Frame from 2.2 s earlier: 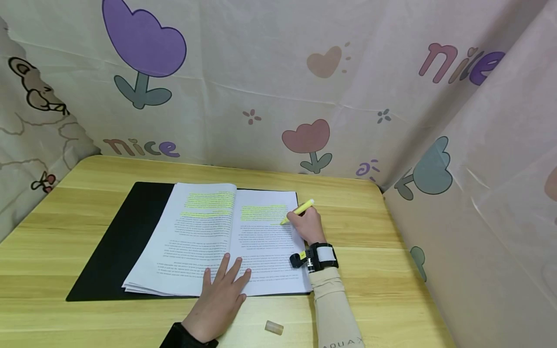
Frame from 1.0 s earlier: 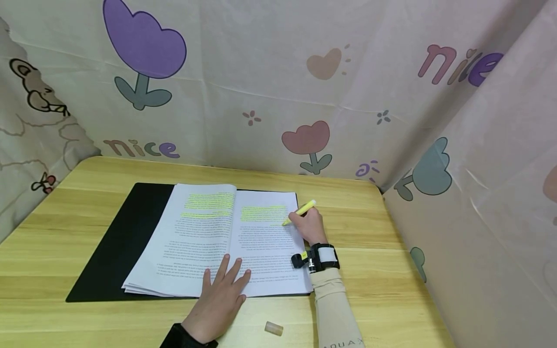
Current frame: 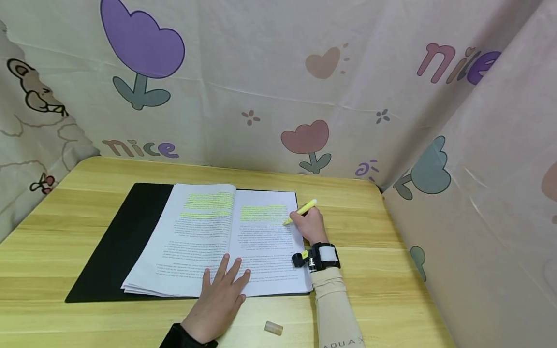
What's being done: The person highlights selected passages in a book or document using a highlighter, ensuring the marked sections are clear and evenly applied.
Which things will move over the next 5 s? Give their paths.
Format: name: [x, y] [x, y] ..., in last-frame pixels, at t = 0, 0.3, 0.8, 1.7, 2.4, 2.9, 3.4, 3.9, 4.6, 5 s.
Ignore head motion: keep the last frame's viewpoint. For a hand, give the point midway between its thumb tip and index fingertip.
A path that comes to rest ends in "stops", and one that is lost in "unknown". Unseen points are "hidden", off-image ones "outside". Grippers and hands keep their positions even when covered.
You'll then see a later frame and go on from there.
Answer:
right hand: [288, 217] [288, 217] [289, 217] [291, 218] [291, 217] [291, 218] [292, 218] [292, 217] [293, 217] [299, 214]

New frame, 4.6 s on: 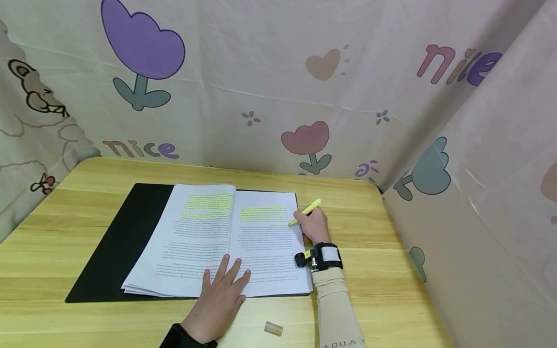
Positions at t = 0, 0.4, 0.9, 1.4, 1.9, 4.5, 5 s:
yellow highlighter: [305, 212] [309, 209] [270, 211] [261, 217] stops
right hand: [293, 217] [299, 215] [257, 215] [247, 221] [245, 221] [250, 221] [251, 221]

